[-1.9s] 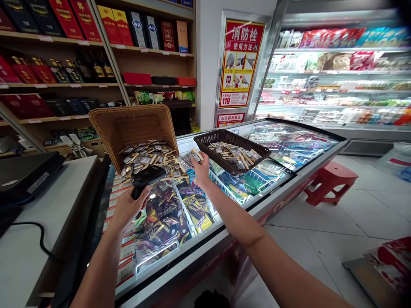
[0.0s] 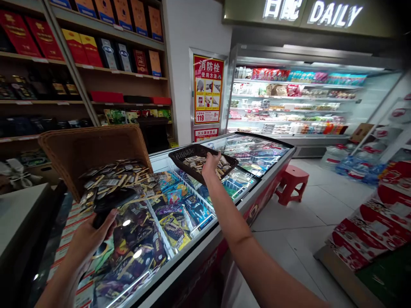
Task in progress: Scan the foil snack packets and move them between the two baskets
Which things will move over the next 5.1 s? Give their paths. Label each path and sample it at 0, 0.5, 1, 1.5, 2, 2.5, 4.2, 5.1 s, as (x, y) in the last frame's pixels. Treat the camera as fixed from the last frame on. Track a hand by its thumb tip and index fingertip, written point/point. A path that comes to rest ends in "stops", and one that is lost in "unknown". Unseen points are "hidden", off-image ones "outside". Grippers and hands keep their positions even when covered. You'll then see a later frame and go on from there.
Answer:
black handheld barcode scanner: (112, 202) (90, 205) (103, 203) (107, 203) (119, 203) (123, 203) (108, 200) (101, 204)
left hand: (122, 210)/(111, 224) (104, 208)/(97, 221) (115, 208)/(106, 222) (118, 208)/(111, 221) (128, 212)/(117, 226) (131, 214)/(120, 227) (119, 207)/(110, 223) (112, 207)/(108, 222)
right hand: (207, 153)/(214, 149) (152, 180)/(159, 174) (166, 180)/(159, 178) (161, 184)/(161, 177) (159, 184)/(160, 175) (161, 184)/(162, 175) (195, 158)/(198, 153) (152, 188)/(158, 180)

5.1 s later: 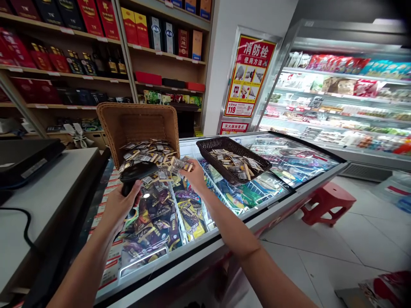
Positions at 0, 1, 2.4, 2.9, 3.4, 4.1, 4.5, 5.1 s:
black handheld barcode scanner: (137, 174) (158, 182) hidden (134, 171) (133, 174) (153, 178) (159, 181) (160, 182)
foil snack packet: (181, 165) (186, 166) (248, 143) hidden hidden hidden hidden hidden
foil snack packet: hidden hidden hidden hidden (162, 173) (186, 168) (191, 167) (191, 167)
left hand: (146, 180)/(139, 192) (165, 193)/(150, 203) unknown
right hand: (178, 170)/(184, 163) (193, 157)/(196, 164) (243, 141)/(246, 142) (173, 162)/(176, 162) (162, 179)/(165, 172) (194, 157)/(193, 162) (203, 155)/(200, 160) (203, 156)/(201, 160)

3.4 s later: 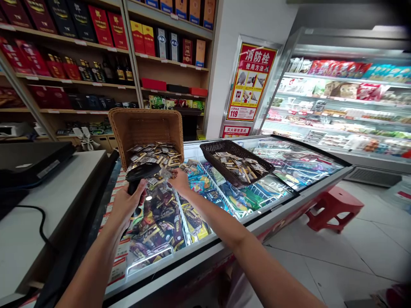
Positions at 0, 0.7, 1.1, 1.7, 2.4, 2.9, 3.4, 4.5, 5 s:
black handheld barcode scanner: (141, 174) (159, 178) (165, 181) (166, 182) (160, 178) hidden hidden (138, 176) (143, 177)
foil snack packet: (167, 175) (190, 170) (195, 169) (195, 169) (196, 162) (262, 154) (227, 155) hidden hidden
left hand: (150, 179)/(144, 189) (166, 189)/(156, 198) (170, 193)/(157, 201) (173, 194)/(159, 203) (168, 189)/(156, 201) unknown
right hand: (167, 180)/(169, 173) (198, 159)/(197, 164) (206, 157)/(204, 162) (206, 158)/(204, 162) (205, 156)/(207, 159) (268, 154)/(270, 154) (226, 156)/(230, 148) (191, 177)/(187, 177) (187, 172)/(193, 169)

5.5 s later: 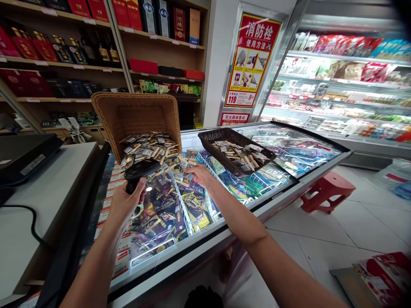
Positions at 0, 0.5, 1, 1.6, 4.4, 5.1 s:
black handheld barcode scanner: (141, 170) (139, 170) (140, 171) (144, 172) (145, 172) (149, 173)
left hand: (149, 177)/(143, 188) (147, 177)/(142, 188) (150, 178)/(143, 188) (153, 180)/(146, 189) (153, 180)/(148, 192) (156, 182)/(150, 193)
right hand: (181, 164)/(186, 162) (188, 166)/(185, 160) (184, 170)/(185, 161) (192, 162)/(191, 155) (181, 157)/(188, 153) (191, 153)/(192, 157)

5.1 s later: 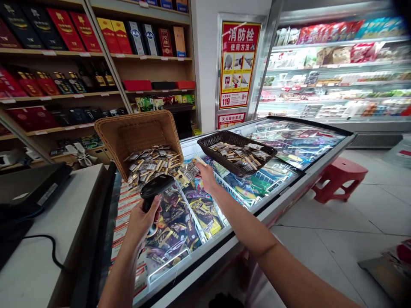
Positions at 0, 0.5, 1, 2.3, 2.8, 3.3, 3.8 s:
black handheld barcode scanner: (155, 187) (166, 190) (166, 189) (109, 192) (129, 188) (164, 190) (164, 189)
foil snack packet: hidden hidden hidden (160, 166) (172, 167) (193, 166) (192, 166)
left hand: (163, 195)/(159, 206) (170, 200)/(164, 211) (171, 199)/(164, 212) (123, 192)/(123, 205) (140, 191)/(139, 202) (171, 200)/(162, 211) (172, 201)/(163, 210)
right hand: (193, 161)/(194, 165) (197, 158)/(197, 162) (197, 158)/(197, 161) (156, 167)/(163, 165) (174, 164)/(179, 164) (194, 156)/(197, 159) (195, 157)/(198, 160)

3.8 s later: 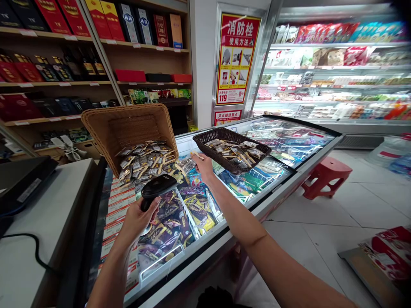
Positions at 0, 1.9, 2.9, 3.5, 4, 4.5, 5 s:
black handheld barcode scanner: (157, 187) (90, 192) (160, 187) (161, 187) (157, 187) (115, 185) (75, 195)
foil snack packet: hidden (145, 162) (186, 166) (188, 166) (186, 164) (209, 137) hidden
left hand: (165, 199)/(156, 208) (106, 190)/(110, 202) (167, 197)/(159, 207) (166, 198)/(160, 208) (164, 196)/(156, 211) (129, 187)/(125, 200) (92, 192)/(97, 204)
right hand: (190, 154)/(192, 157) (150, 154)/(151, 159) (192, 156)/(194, 161) (193, 155)/(195, 161) (191, 154)/(194, 160) (211, 137)/(215, 137) (138, 168)/(147, 164)

